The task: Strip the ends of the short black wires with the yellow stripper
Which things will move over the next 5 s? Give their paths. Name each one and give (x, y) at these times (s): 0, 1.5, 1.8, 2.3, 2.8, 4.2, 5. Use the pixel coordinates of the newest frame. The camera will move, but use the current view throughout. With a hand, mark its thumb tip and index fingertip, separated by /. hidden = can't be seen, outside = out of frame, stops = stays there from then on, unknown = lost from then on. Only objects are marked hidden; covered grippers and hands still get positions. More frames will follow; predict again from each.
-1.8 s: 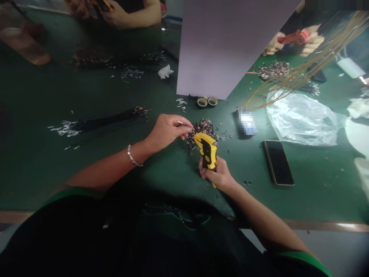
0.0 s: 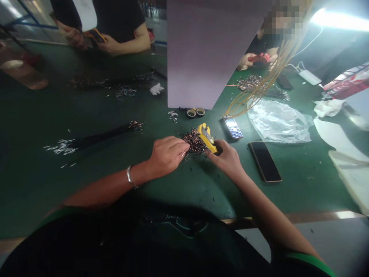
yellow and black wire stripper: (209, 141) (204, 151) (205, 153) (216, 150) (222, 151) (202, 148) (201, 149)
short black wire: (184, 152) (178, 138) (176, 136) (177, 136) (182, 142) stops
left hand: (185, 148)/(190, 149) (179, 138)/(181, 139) (180, 138)/(180, 139) (181, 137)/(180, 139) (187, 144)/(186, 146) (190, 144)/(184, 150) (190, 146)/(185, 149)
right hand: (208, 152)/(212, 146) (200, 157)/(202, 145) (210, 162)/(208, 149) (215, 158)/(210, 144) (216, 172)/(210, 153) (198, 167)/(193, 158) (195, 165)/(192, 156)

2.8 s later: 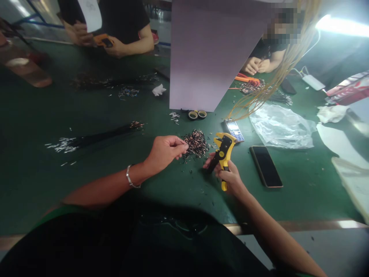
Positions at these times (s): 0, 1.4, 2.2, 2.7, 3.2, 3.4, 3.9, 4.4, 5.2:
yellow and black wire stripper: (223, 154) (203, 150) (202, 152) (201, 151) (200, 150) (200, 150) (201, 148) (205, 152) (201, 156)
short black wire: (183, 144) (183, 145) (183, 146) (183, 146) (183, 145) (183, 144) (182, 140) (176, 131) (176, 133)
left hand: (188, 147)/(187, 149) (191, 147)/(185, 152) (191, 148)/(186, 151) (191, 149)/(186, 152) (190, 149)/(186, 151) (189, 147)/(186, 149) (186, 144)/(185, 143) (180, 133)/(179, 133) (180, 135)/(180, 135)
right hand: (217, 175)/(211, 156) (198, 169)/(193, 160) (195, 167)/(193, 158) (193, 164)/(193, 159) (193, 163)/(194, 159) (194, 163)/(194, 159) (193, 161)/(195, 158) (200, 170)/(196, 158) (197, 175)/(191, 162)

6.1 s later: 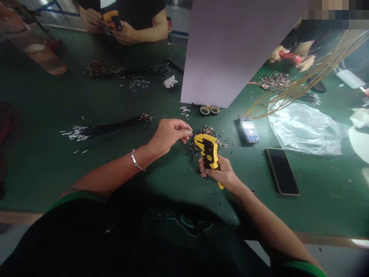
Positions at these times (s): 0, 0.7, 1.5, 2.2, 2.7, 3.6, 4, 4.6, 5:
yellow and black wire stripper: (210, 155) (208, 153) (215, 151) (216, 150) (215, 151) (216, 151) (216, 151) (213, 152) (212, 152)
short black wire: (187, 129) (187, 127) (185, 125) (190, 130) (193, 133) (195, 139) (196, 142) stops
left hand: (194, 133)/(192, 133) (192, 129)/(191, 130) (190, 126)/(189, 127) (197, 132)/(193, 134) (199, 135)/(196, 137) (202, 142)/(199, 144) (204, 145)/(199, 147) stops
right hand: (205, 172)/(201, 162) (201, 169)/(202, 164) (205, 165)/(207, 159) (205, 167)/(205, 154) (205, 169)/(203, 156) (206, 167)/(205, 155) (204, 166)/(205, 158) (202, 166)/(205, 160) (202, 166)/(204, 161)

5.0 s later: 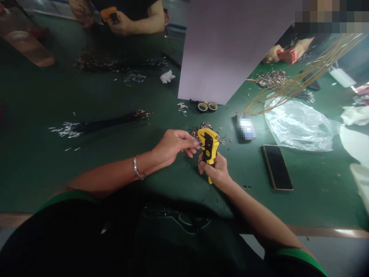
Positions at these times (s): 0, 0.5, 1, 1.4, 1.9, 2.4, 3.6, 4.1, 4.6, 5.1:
short black wire: (194, 140) (193, 139) (189, 131) (184, 126) (186, 131) (187, 131) (183, 128) (187, 128) (188, 129) (193, 133)
left hand: (201, 144)/(197, 145) (199, 143)/(196, 143) (193, 135)/(192, 134) (190, 129)/(189, 128) (193, 134)/(191, 132) (193, 134)/(192, 133) (189, 128)/(188, 128) (194, 130)/(193, 129) (192, 129)/(192, 127) (194, 133)/(195, 131)
right hand: (199, 163)/(201, 158) (200, 161)/(202, 157) (204, 162)/(204, 155) (207, 170)/(202, 157) (204, 171)/(200, 159) (201, 169)/(201, 161) (201, 165)/(202, 160) (205, 165)/(205, 155) (205, 171)/(201, 158) (207, 172)/(201, 158)

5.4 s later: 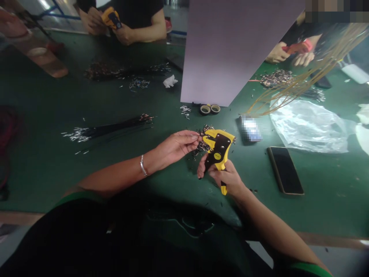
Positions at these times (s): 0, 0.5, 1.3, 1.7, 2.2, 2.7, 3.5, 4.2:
right hand: (208, 173)/(203, 160) (207, 173)/(203, 160) (207, 174)/(202, 161) (206, 171)/(204, 162) (204, 169)/(206, 164) (202, 167)/(205, 163) (207, 168)/(206, 155) (208, 175)/(202, 161)

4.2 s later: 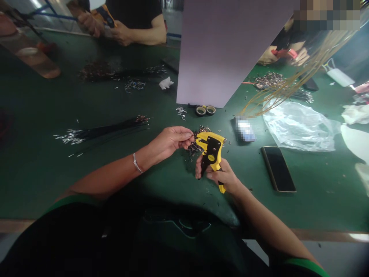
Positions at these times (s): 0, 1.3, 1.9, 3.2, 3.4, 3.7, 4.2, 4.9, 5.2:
yellow and black wire stripper: (213, 155) (211, 157) (207, 157) (216, 151) (221, 148) (218, 140) (213, 144) (217, 146) (217, 146)
short black wire: (189, 135) (188, 138) (188, 136) (188, 134) (189, 136) (189, 137) (190, 139) (195, 147) (191, 140)
left hand: (193, 136)/(193, 136) (193, 139)/(192, 139) (192, 138)/(192, 138) (192, 136)/(193, 135) (193, 138)/(194, 137) (194, 139)/(194, 138) (194, 141)/(196, 142) (199, 149)/(199, 149) (195, 143)/(195, 142)
right hand: (206, 176)/(199, 162) (201, 174)/(202, 167) (200, 173)/(201, 168) (206, 168)/(205, 156) (210, 161)/(209, 151) (215, 153)/(218, 146) (216, 151)/(220, 146) (213, 158)/(209, 160) (210, 157)/(207, 156)

